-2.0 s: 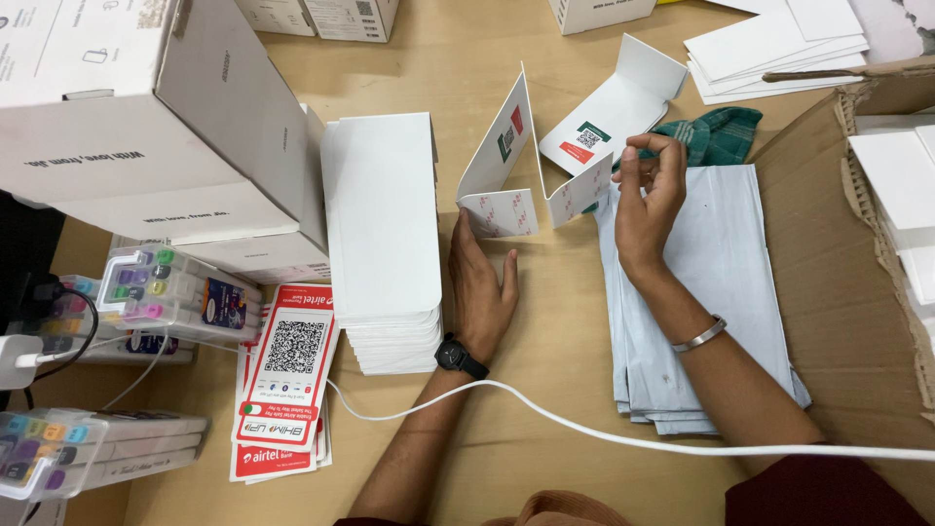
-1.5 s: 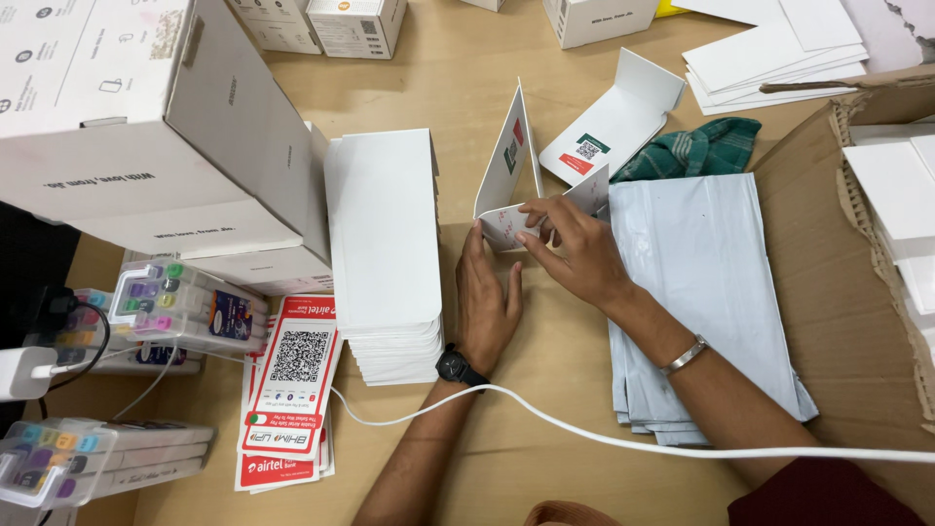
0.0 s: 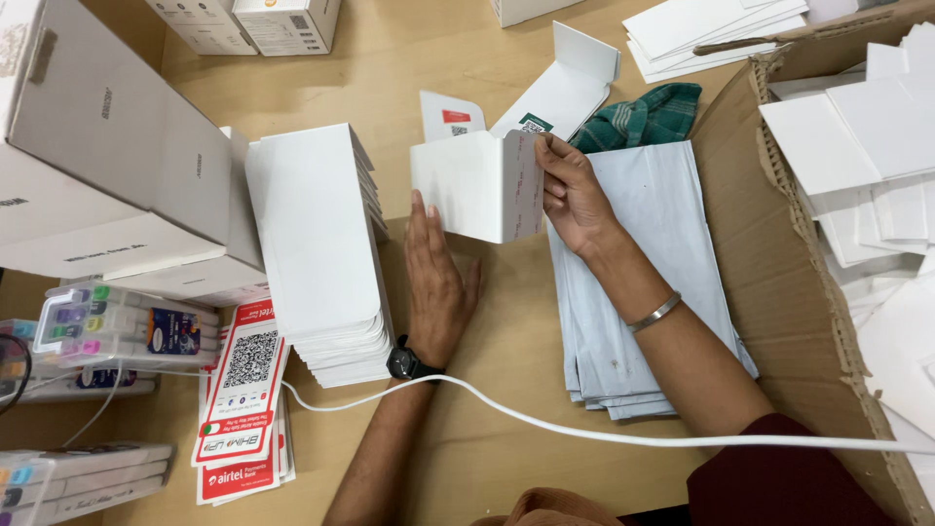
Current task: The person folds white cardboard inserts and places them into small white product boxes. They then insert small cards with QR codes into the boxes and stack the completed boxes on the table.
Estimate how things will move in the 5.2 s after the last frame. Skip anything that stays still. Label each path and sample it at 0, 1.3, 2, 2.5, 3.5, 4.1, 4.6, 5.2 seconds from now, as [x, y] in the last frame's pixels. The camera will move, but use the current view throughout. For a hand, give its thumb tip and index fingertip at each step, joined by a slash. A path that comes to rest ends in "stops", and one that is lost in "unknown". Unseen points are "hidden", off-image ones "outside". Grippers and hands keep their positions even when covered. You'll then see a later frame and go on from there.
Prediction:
folded white QR card: [476, 186] [291, 153] [309, 193] [311, 192] [315, 189] [318, 225] stops
folded white QR card: [453, 117] [453, 117] [453, 117] [453, 117] [453, 117] [453, 117] [474, 156] [465, 170]
left hand: [475, 257]/[431, 204] [368, 211]/[238, 181] [371, 225]/[283, 214] [391, 234]/[287, 216] [391, 240]/[286, 215] [477, 242]/[431, 200] [480, 240]/[425, 205] [457, 243]/[438, 209]
right hand: [540, 143]/[535, 151] [513, 188]/[487, 173] [501, 191]/[483, 183] [502, 189]/[486, 180] [507, 185]/[495, 175] [511, 177]/[505, 168] [494, 206]/[501, 178] [505, 203]/[494, 207]

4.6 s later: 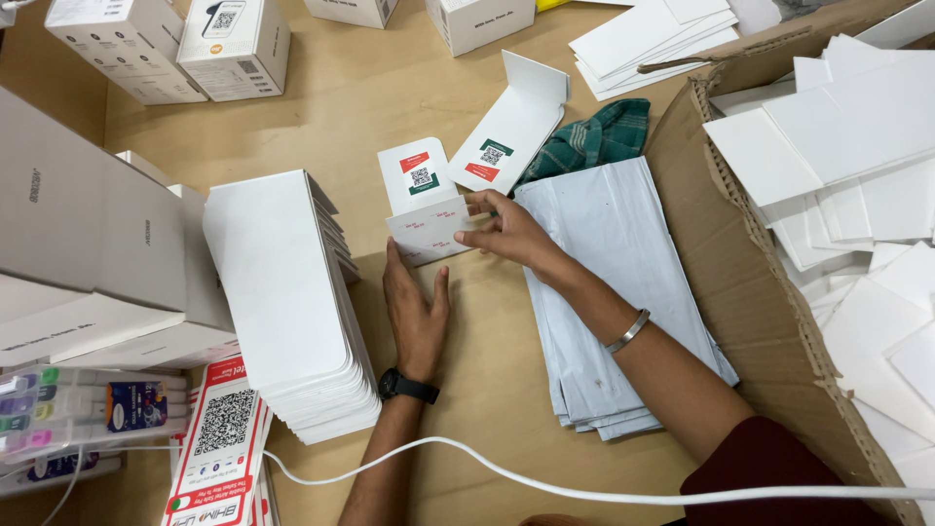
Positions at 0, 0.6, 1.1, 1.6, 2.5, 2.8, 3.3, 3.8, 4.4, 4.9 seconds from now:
folded white QR card: [424, 199] [424, 209] [432, 220] [461, 223] [424, 260] [415, 256] [434, 244] [437, 238] [415, 233] [438, 234]
left hand: [446, 271]/[388, 241] [424, 277]/[400, 245] [421, 280]/[407, 244] [409, 283]/[415, 267] [386, 271]/[403, 275] [376, 271]/[398, 273] [425, 263]/[382, 242] [486, 287]/[407, 229] [468, 287]/[391, 236] [480, 297]/[415, 241]
right hand: [456, 237]/[462, 207] [468, 232]/[458, 235] [480, 195]/[473, 198] [493, 183]/[468, 183] [458, 264]/[439, 244] [451, 241]/[437, 247] [448, 241]/[447, 251] [448, 235]/[449, 245] [443, 239]/[436, 240] [468, 199]/[448, 208]

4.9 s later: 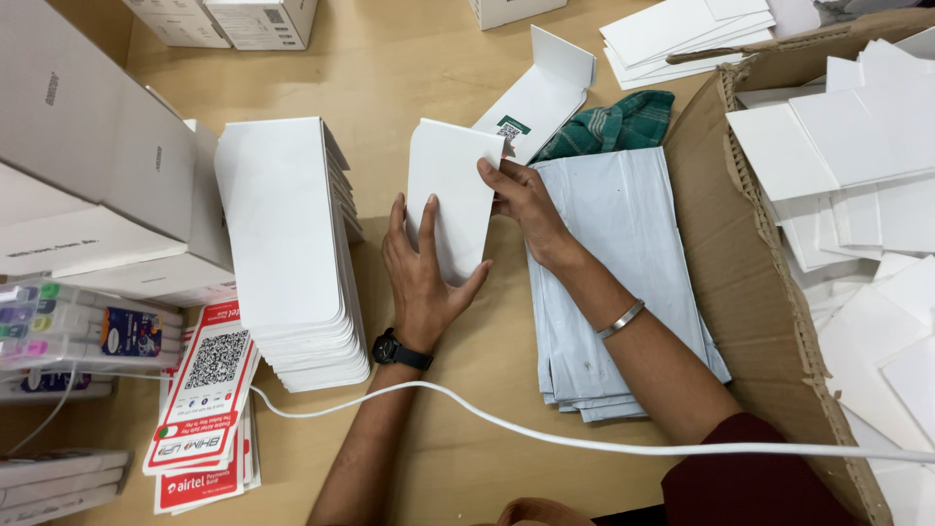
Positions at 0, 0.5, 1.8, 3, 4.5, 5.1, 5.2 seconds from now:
folded white QR card: [450, 199] [445, 192] [275, 215] [310, 121] [311, 138] stops
folded white QR card: [538, 99] [538, 99] [538, 99] [538, 99] [472, 169] stops
tall stack of folded white cards: [289, 253] [289, 253] [292, 244] [324, 157] [318, 178] stops
left hand: [485, 264]/[427, 198] [470, 271]/[413, 206] [365, 298]/[250, 269] [386, 209]/[293, 172] [467, 257]/[444, 214] [478, 263]/[446, 217] [477, 262]/[444, 218]
right hand: [484, 162]/[463, 173] [553, 132]/[472, 154] [506, 143]/[449, 192] [474, 187]/[480, 178] [469, 209]/[480, 188] [488, 204]/[521, 152] [488, 202]/[522, 152]

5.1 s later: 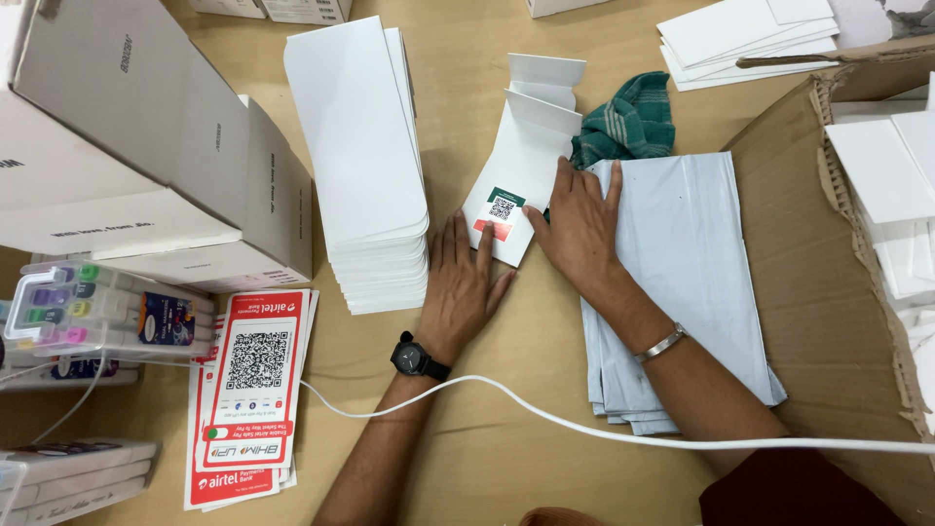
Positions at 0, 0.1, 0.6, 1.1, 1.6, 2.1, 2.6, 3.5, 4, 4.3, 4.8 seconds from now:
folded white QR card: [519, 175] [518, 175] [504, 178] [488, 164] [488, 173] [475, 171] [482, 139] [408, 67] [333, 121] [338, 126] [362, 119]
left hand: [513, 271]/[484, 221] [512, 270]/[481, 222] [513, 271]/[482, 221] [479, 259]/[478, 217] [488, 265]/[478, 223] [500, 266]/[473, 247] [496, 263]/[488, 252] [484, 261]/[483, 250] stops
right hand: [527, 210]/[567, 159] [527, 208]/[566, 159] [527, 205]/[552, 167] [510, 197]/[505, 185] [496, 218]/[495, 212] [500, 216]/[494, 198] [512, 194]/[510, 162] [454, 117]/[456, 68] [383, 138]/[383, 110] [397, 143]/[394, 119] [412, 149]/[418, 132]

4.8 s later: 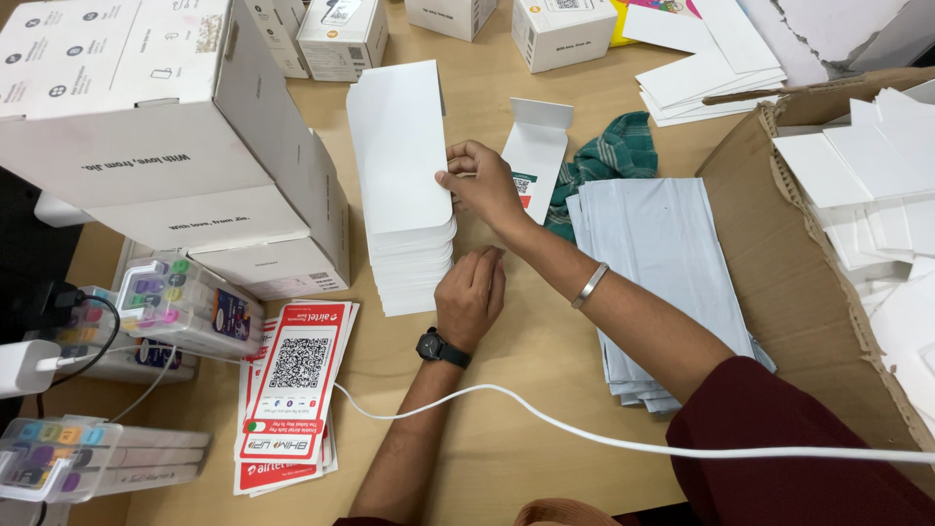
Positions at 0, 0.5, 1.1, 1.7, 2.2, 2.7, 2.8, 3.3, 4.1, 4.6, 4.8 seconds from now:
folded white QR card: [535, 158] [539, 148] [530, 206] [530, 208] [531, 212] [533, 188] [530, 191] [567, 182] [543, 179] [418, 128] [413, 126]
left hand: [497, 262]/[499, 249] [499, 258]/[500, 247] [517, 269]/[498, 234] [513, 271]/[498, 241] [526, 279]/[499, 239] [500, 277]/[499, 237] [494, 271]/[492, 242] [512, 258]/[459, 214] [530, 263]/[482, 195] [446, 202]/[375, 156] [445, 201]/[373, 155]
right hand: [439, 172]/[443, 159] [485, 187]/[504, 154] [513, 266]/[514, 225] [522, 243]/[541, 206] [544, 210]/[547, 197] [514, 242]/[513, 229] [519, 235]/[516, 227] [547, 206]/[538, 191] [542, 225]/[520, 217] [539, 227]/[509, 227] [539, 225]/[509, 227]

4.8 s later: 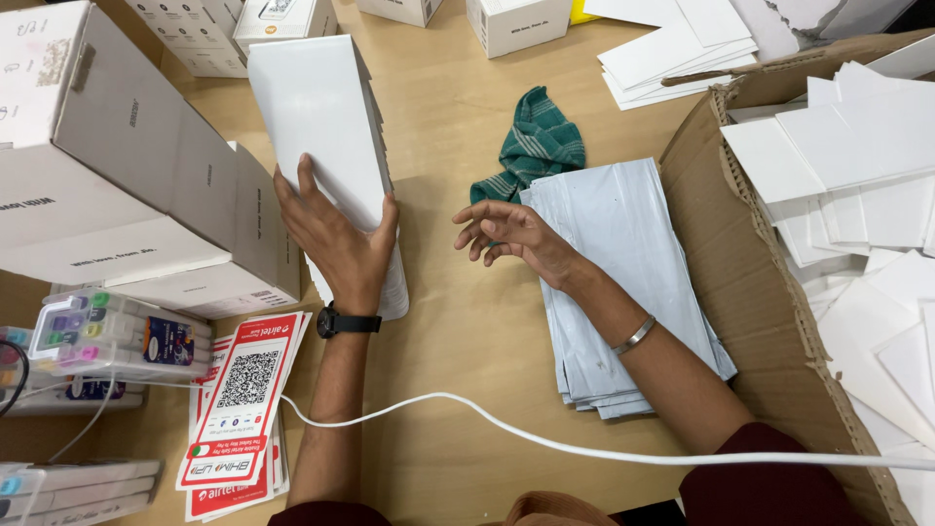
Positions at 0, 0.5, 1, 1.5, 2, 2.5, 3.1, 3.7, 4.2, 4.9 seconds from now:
folded white QR card: [316, 129] [327, 148] [329, 152] [326, 152] [324, 155] [330, 161] stops
green checked cloth: [538, 143] [538, 143] [538, 143] [538, 143] [538, 143] [537, 147] [449, 216] [492, 221] stops
left hand: [390, 199]/[299, 157] [383, 193]/[320, 163] [406, 203]/[319, 167] [390, 212]/[320, 169] [391, 221]/[325, 184] [439, 258]/[432, 227] [451, 266]/[448, 239] [487, 237]/[465, 197] stops
right hand: [485, 221]/[459, 223] [482, 221]/[460, 224] [479, 223]/[460, 225] [481, 223]/[461, 225] [481, 219]/[460, 221] [476, 224]/[476, 203] [442, 238]/[423, 208] [475, 160]/[481, 144] unknown

